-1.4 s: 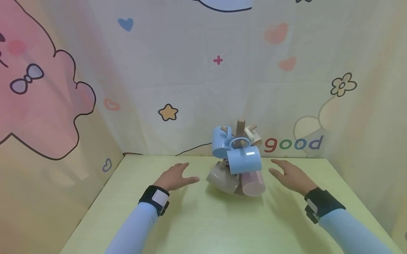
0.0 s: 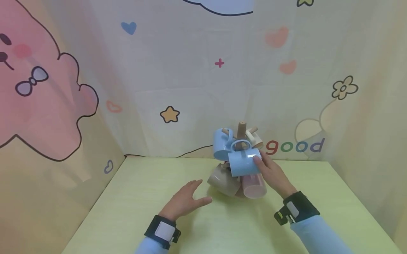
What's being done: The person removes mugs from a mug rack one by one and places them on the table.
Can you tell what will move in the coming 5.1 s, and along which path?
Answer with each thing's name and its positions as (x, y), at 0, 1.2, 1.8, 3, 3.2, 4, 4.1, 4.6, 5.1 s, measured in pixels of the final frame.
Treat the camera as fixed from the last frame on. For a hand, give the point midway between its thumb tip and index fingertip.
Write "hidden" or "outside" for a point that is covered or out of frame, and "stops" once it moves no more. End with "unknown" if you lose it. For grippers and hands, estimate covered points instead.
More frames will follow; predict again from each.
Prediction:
light blue mug: (245, 162) (246, 163) (246, 164) (235, 198) (232, 205) (223, 222) (223, 222) (218, 218) (199, 209)
right hand: (256, 151) (256, 152) (256, 151) (233, 182) (229, 191) (221, 207) (220, 207) (220, 205) (241, 209)

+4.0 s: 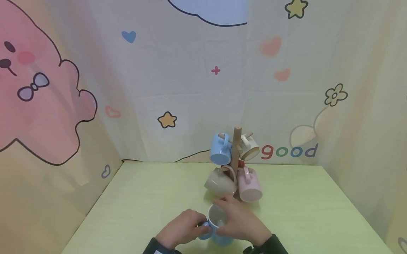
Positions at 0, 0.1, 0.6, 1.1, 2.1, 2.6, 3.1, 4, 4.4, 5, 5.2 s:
light blue mug: (219, 224) (220, 224) (214, 220) (196, 212) (144, 198) (126, 199) (120, 203) stops
left hand: (212, 223) (211, 224) (205, 221) (189, 215) (144, 204) (126, 206) (121, 209) (121, 210) (118, 197) (157, 186) (170, 186)
right hand: (217, 210) (217, 210) (216, 208) (237, 211) unknown

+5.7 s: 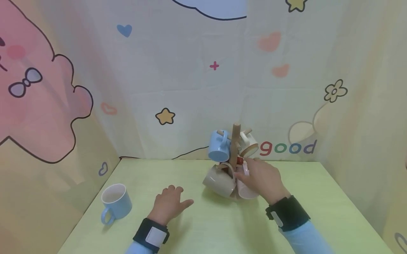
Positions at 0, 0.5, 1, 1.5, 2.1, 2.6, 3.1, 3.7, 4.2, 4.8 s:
light blue mug: (219, 146) (219, 146) (219, 146) (219, 146) (219, 146) (219, 146) (219, 146) (213, 155) (214, 156) (224, 160)
left hand: (191, 192) (198, 197) (200, 190) (198, 195) (197, 199) (197, 199) (197, 200) (198, 201) (198, 198) (201, 196)
right hand: (240, 167) (235, 151) (236, 153) (239, 147) (244, 142) (246, 139) (234, 138) (223, 148) (226, 154) (233, 152)

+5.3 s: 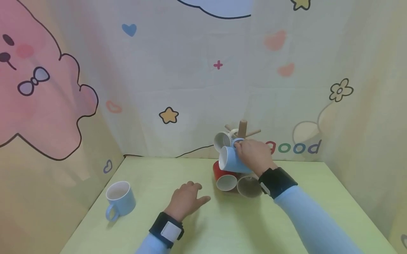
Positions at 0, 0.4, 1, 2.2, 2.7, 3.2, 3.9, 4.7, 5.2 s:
light blue mug: (234, 159) (235, 160) (236, 160) (237, 161) (234, 162) (225, 171) (220, 186) (224, 213) (230, 226)
left hand: (208, 190) (210, 182) (215, 170) (234, 153) (231, 155) (223, 161) (221, 179) (227, 205) (234, 215)
right hand: (240, 149) (243, 151) (253, 172) (256, 185) (254, 186) (252, 186) (252, 188) (238, 198) (232, 212)

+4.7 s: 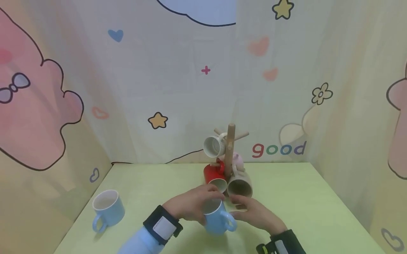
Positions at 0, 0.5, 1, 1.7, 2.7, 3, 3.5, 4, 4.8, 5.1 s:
light blue mug: (216, 216) (222, 229) (222, 230) (222, 215) (224, 201) (220, 202) (219, 203) (219, 202) (210, 203) (208, 204)
left hand: (218, 208) (226, 217) (225, 218) (221, 201) (212, 198) (218, 209) (220, 213) (218, 211) (205, 207) (202, 208)
right hand: (229, 200) (224, 215) (223, 216) (224, 205) (229, 197) (225, 199) (224, 200) (224, 199) (219, 202) (219, 203)

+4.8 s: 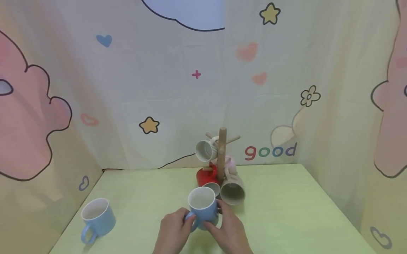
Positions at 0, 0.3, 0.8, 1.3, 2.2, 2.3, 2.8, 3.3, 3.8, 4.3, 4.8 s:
light blue mug: (203, 207) (200, 208) (186, 208) (162, 203) (130, 207) (128, 208) (124, 212) (122, 213) stops
left hand: (198, 211) (195, 212) (182, 213) (160, 208) (131, 213) (130, 214) (124, 219) (123, 219) (122, 220) (122, 219) (129, 206)
right hand: (211, 206) (212, 207) (227, 217) (232, 220) (232, 220) (232, 220) (231, 221) (232, 221) (231, 220) (232, 220) (235, 215)

